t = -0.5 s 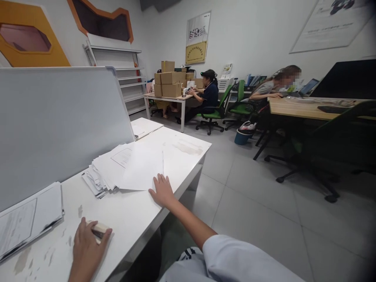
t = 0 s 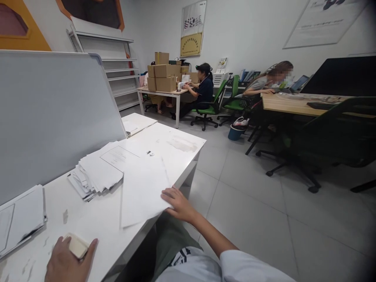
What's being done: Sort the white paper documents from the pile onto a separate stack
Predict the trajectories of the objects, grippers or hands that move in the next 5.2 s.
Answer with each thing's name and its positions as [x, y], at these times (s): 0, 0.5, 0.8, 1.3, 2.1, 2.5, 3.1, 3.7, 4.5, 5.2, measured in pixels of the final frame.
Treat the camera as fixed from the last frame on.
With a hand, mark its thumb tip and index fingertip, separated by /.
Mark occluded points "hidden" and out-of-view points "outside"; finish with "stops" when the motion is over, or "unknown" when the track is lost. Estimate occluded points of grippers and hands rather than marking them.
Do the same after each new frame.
cream stapler: [78, 246] [75, 254] stops
white sheets with bordered cover: [145, 190] [149, 188] [167, 169] [170, 179] [157, 179] [165, 197] [163, 208] [151, 210] [137, 168] [141, 178]
left hand: [94, 238]/[67, 234] [135, 213]/[119, 197] [124, 187]/[115, 180] [128, 190]/[122, 185] [140, 204]/[143, 202] [147, 223]/[149, 212] [127, 189]/[124, 179] [112, 185]/[100, 181] [101, 189]/[98, 177] [107, 191]/[105, 191]
right hand: [165, 209]/[160, 196] [169, 208]/[159, 202] [191, 178]/[188, 177] [198, 179]/[199, 175] [183, 182]/[181, 181] [192, 173]/[188, 176] [189, 191]/[186, 187] [178, 193]/[176, 193] [177, 170]/[175, 167] [175, 182]/[176, 174]

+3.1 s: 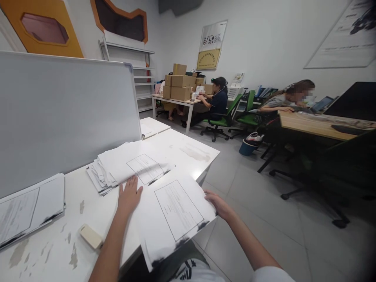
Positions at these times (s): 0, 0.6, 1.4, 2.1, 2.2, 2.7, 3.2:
white sheets with bordered cover: [176, 211] [164, 211] [160, 167] [161, 177] [162, 180] [156, 184] [148, 263]
left hand: [141, 186]/[138, 177] [128, 180]/[117, 175] [122, 182]/[119, 170] [126, 185]/[123, 185] [126, 185]/[121, 186] [120, 207]/[122, 218] outside
right hand: [203, 198]/[200, 194] [192, 198]/[189, 198] [195, 174]/[192, 171] [191, 186]/[191, 179] [191, 186]/[191, 180] [189, 188]/[190, 181] [179, 219]/[177, 210]

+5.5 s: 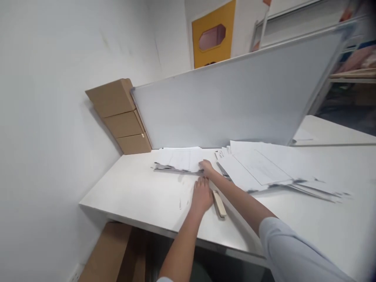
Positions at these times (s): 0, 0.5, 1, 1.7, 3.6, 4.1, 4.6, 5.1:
white sheets with bordered cover: hidden [182, 157] [178, 157] [178, 151] stops
white sheets with smudged edges: [258, 165] [258, 165] [258, 165] [276, 169] hidden outside [314, 250] [339, 241]
left hand: [209, 189]/[207, 177] [210, 189]/[209, 178] [194, 173]/[183, 167] [196, 167]/[185, 160] [197, 168]/[192, 159] [191, 166]/[186, 158] [188, 166]/[184, 159] [187, 167]/[182, 160]

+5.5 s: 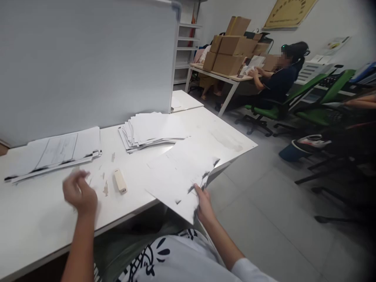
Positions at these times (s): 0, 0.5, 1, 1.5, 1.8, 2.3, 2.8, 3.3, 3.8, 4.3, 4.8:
white sheets with smudged edges: [183, 178] [160, 209] [178, 199] [176, 198] [175, 195] [174, 197] [172, 166] [167, 168] [161, 179] [159, 208] [163, 201]
left hand: [83, 186]/[83, 180] [135, 212]/[139, 210] [145, 198]/[148, 201] [141, 189]/[144, 192] [141, 190]/[143, 193] [153, 194]/[149, 191] [136, 180]/[126, 175] [132, 182]/[128, 179] [132, 220]/[129, 213] [127, 238]/[113, 228] [122, 172]/[118, 164]
right hand: [193, 184]/[193, 181] [174, 214]/[174, 213] [206, 190]/[202, 186] [205, 188]/[199, 186] [208, 194]/[199, 194] [198, 188]/[191, 187] [204, 165]/[203, 156] [192, 158]/[193, 153] [197, 174]/[194, 170] [193, 197]/[192, 194] [193, 189]/[192, 186]

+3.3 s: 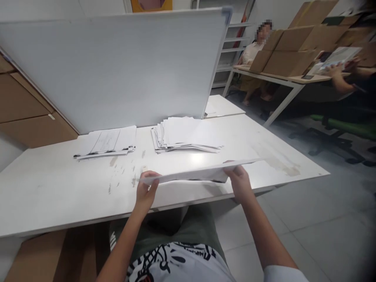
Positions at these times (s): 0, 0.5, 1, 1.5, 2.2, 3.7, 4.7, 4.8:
white sheets with smudged edges: [194, 172] [187, 182] [181, 209] [185, 203] [210, 182] [106, 141] stops
white sheets with faint print: hidden hidden hidden hidden hidden [187, 135] [204, 136] [204, 136]
left hand: [158, 177]/[154, 174] [153, 211]/[151, 204] [146, 225]/[136, 212] [150, 165]/[148, 157] [148, 155]/[145, 151] [137, 170]/[140, 162] stops
right hand: [224, 167]/[225, 162] [227, 186]/[224, 181] [217, 209]/[216, 206] [219, 201]/[218, 198] [247, 185]/[245, 183] [143, 142]/[148, 131] [183, 150]/[187, 140] [183, 151]/[187, 140]

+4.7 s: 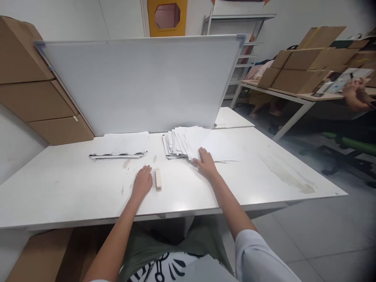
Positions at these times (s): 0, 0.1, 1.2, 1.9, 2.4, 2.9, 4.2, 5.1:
white sheets with faint print: [216, 146] [216, 146] [230, 133] [207, 201] [210, 195] [204, 181] [205, 171] [189, 222]
left hand: [149, 174]/[152, 168] [149, 174]/[152, 168] [146, 175]/[150, 170] [169, 183]/[180, 186] [178, 182]/[177, 181] [174, 175]/[180, 172] [170, 175]/[167, 171] [148, 202]/[142, 194]
right hand: [194, 158]/[198, 149] [193, 159]/[198, 149] [240, 159]/[237, 155] [256, 217]/[251, 211] [234, 215]/[231, 214] unknown

